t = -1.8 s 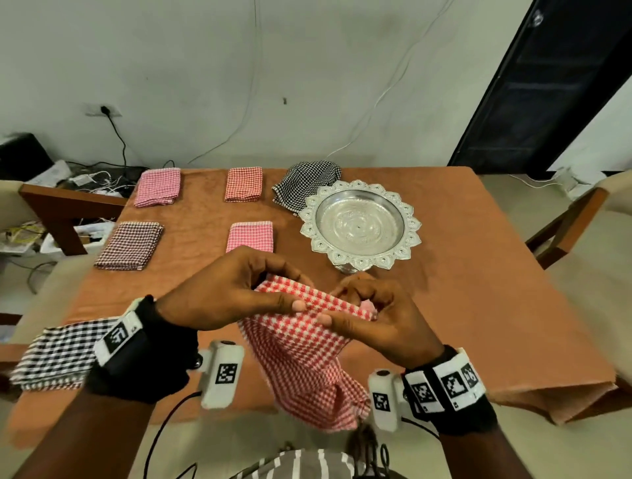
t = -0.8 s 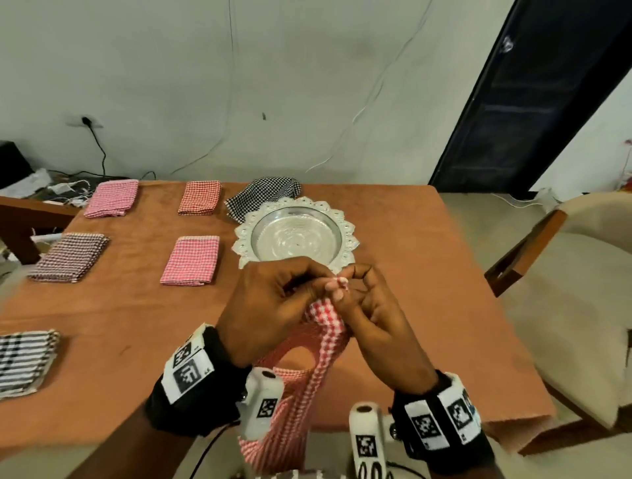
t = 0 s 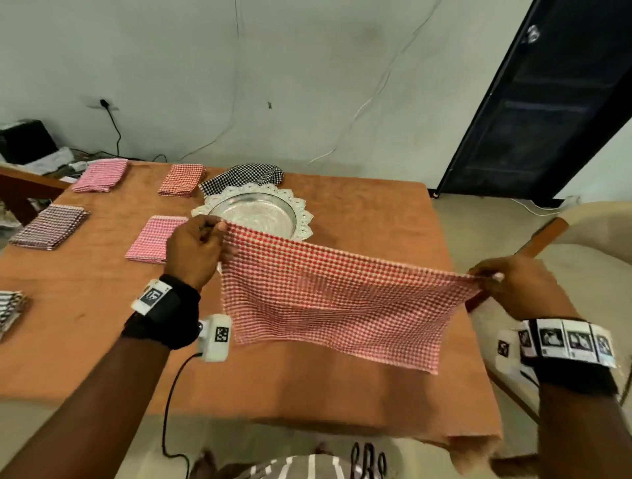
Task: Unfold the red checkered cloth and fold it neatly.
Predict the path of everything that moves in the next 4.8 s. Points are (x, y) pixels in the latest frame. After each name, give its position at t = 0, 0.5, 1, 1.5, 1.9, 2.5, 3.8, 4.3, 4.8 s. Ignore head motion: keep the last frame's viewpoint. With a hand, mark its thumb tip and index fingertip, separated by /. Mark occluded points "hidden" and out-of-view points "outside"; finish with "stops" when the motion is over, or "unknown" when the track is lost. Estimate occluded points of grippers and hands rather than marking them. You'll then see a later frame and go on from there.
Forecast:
red and white checkered cloth: (341, 296) (377, 266) (360, 375) (360, 356) (354, 353) (358, 354) (400, 353) (410, 359) (417, 357)
left hand: (221, 223)/(226, 227) (225, 267)/(233, 268) (243, 408)/(242, 417) (256, 312)/(255, 322) (280, 324)/(271, 309) (297, 358)/(280, 323) (364, 365)/(356, 316) (367, 378)/(376, 340) (373, 369)/(364, 331)
right hand: (479, 282)/(468, 279) (506, 299)/(506, 285) (489, 449)/(487, 449) (465, 336)/(469, 328) (433, 332)/(441, 318) (415, 356)/(427, 329) (376, 337)/(373, 332) (437, 357)/(458, 336) (390, 361)/(404, 340)

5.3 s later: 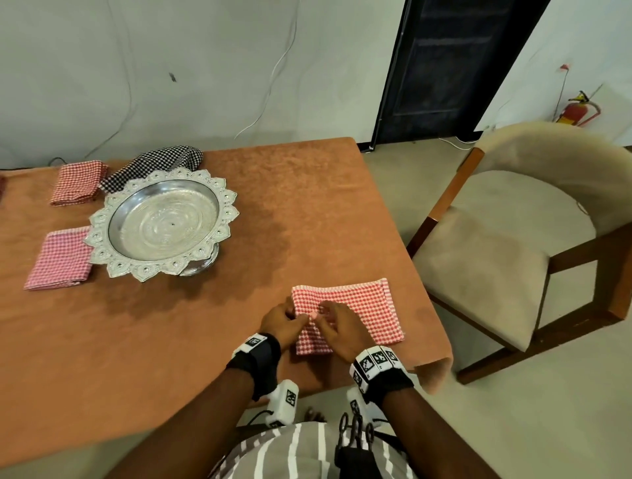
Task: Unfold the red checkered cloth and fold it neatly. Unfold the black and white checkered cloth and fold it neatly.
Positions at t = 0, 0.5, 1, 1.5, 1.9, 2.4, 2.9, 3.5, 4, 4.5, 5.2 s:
red and white checkered cloth: (349, 314) (315, 325) (327, 330) (338, 285) (366, 228) (376, 223) stops
black and white small-check cloth: (153, 164) (153, 164) (153, 164) (153, 164) (153, 164) (153, 164) (153, 164) (153, 164) (153, 164) (143, 169) outside
left hand: (309, 314)/(301, 317) (297, 330)/(299, 306) (321, 331)/(300, 313) (322, 280)/(324, 273) (321, 263)/(312, 253) (299, 302)/(292, 271) (267, 328)/(254, 298) (245, 334)/(245, 307) (68, 250)/(74, 259) (103, 189)/(101, 183) outside
right hand: (313, 312)/(321, 301) (330, 318)/(326, 306) (342, 332)/(353, 306) (343, 279)/(340, 274) (367, 228)/(387, 211) (356, 242)/(359, 226) (352, 245)/(356, 229) (293, 256)/(294, 253) unknown

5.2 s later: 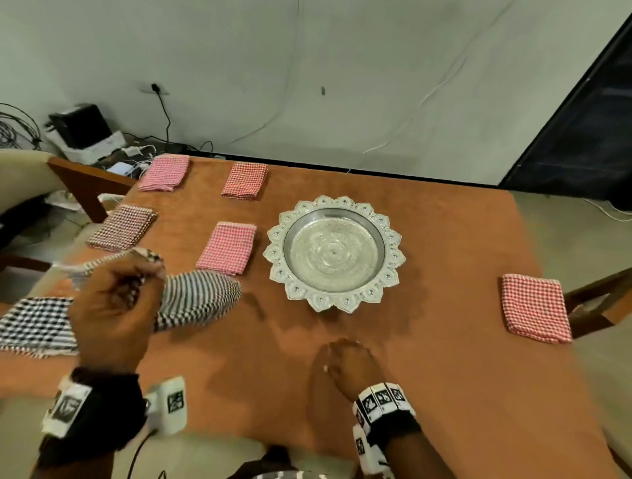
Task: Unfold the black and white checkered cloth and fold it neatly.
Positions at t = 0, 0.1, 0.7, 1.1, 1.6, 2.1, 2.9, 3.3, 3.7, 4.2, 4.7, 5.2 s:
black and white small-check cloth: (183, 296) (205, 374) (384, 478) (414, 444) (456, 313) (436, 427) (432, 401) (437, 401) (436, 387) (428, 388) (422, 404) (420, 399)
left hand: (161, 273)/(158, 268) (224, 331)/(227, 325) (381, 459)/(373, 443) (343, 367)/(351, 357) (344, 316)/(356, 309) outside (341, 377)/(322, 371) (338, 394)/(338, 383) (322, 367)/(324, 367) (306, 401)/(298, 384) (365, 414)/(354, 370) (328, 389)/(304, 360)
right hand: (326, 366)/(328, 346) (317, 380)/(316, 345) (424, 452)/(452, 457) (542, 438)/(541, 441) outside outside (561, 423)/(578, 416) (580, 453)/(590, 469) (596, 428)/(603, 424) (582, 451)/(592, 445) (434, 432)/(430, 389) (503, 419)/(521, 393)

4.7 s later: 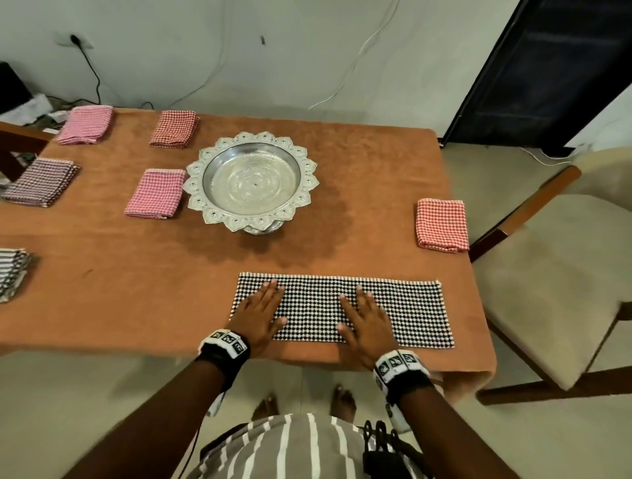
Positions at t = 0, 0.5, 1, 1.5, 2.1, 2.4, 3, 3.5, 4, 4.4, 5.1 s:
black and white small-check cloth: (341, 310) (344, 311) (345, 310) (373, 308) (387, 315) (389, 313) (385, 314) (386, 316) (384, 318) (400, 322) (424, 340)
left hand: (284, 318)/(279, 288) (254, 304)/(235, 286) (252, 300)/(238, 296) (335, 294)/(329, 259) (354, 307)/(338, 302) (352, 305)/(344, 306) (347, 300)/(358, 285) (371, 333)/(380, 314) (391, 310)/(386, 296) (416, 322)/(420, 305) (396, 320)/(390, 307)
right hand: (342, 324)/(344, 295) (403, 311)/(421, 291) (345, 309)/(354, 291) (372, 288)/(368, 281) (399, 303)/(407, 281) (360, 305)/(368, 292) (411, 309)/(413, 303) (384, 314)/(392, 289) (402, 311)/(423, 293) (438, 302)/(435, 299) (431, 334)/(440, 306)

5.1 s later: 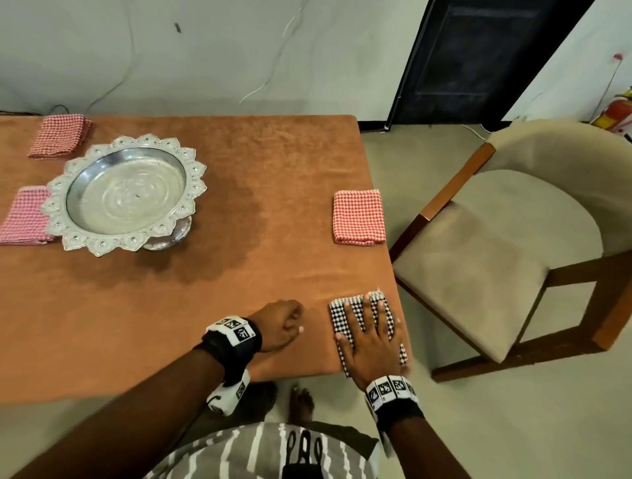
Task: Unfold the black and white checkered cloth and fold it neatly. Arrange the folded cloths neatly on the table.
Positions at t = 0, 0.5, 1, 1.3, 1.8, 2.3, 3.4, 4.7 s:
red and white checkered cloth: (358, 217) (356, 214) (344, 207) (324, 165) (329, 139) (331, 127) hidden hidden
left hand: (302, 326)/(300, 313) (297, 265)/(296, 257) (337, 201)/(335, 206) (311, 167)/(313, 173) (288, 217)/(283, 188) (288, 218)/(283, 187) outside outside
right hand: (341, 336)/(350, 304) (363, 222)/(380, 219) (346, 209)/(367, 199) (328, 166)/(332, 163) (309, 166)/(319, 152) (311, 153)/(320, 140) (68, 329)/(64, 312) outside

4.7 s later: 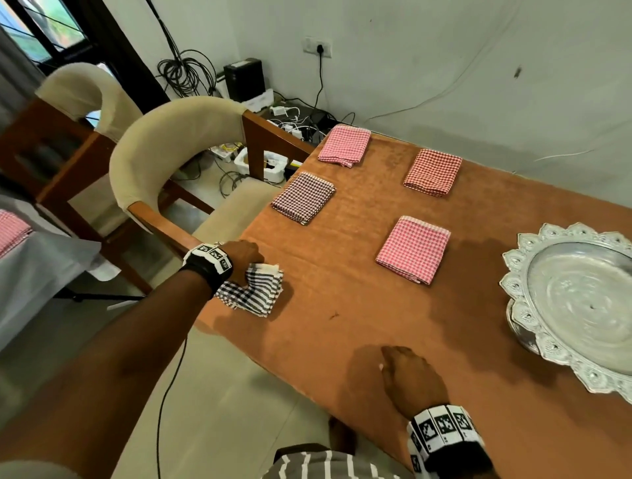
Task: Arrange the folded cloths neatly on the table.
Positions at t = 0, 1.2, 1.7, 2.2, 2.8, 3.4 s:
black and white large-check cloth with striped border: (249, 287) (572, 454) outside outside (482, 403) (380, 369)
dark green and white checkered cloth: hidden hidden hidden hidden (589, 461) (565, 472)
left hand: (246, 285)/(256, 267) (555, 414)/(544, 423) (563, 461)/(529, 406) (537, 463)/(525, 430) (451, 373)/(447, 363) (376, 355)/(370, 324)
right hand: (383, 363)/(381, 343) (566, 456)/(544, 423) (579, 477)/(592, 473) (564, 471)/(583, 478) (467, 394)/(476, 375) (506, 419)/(510, 412)

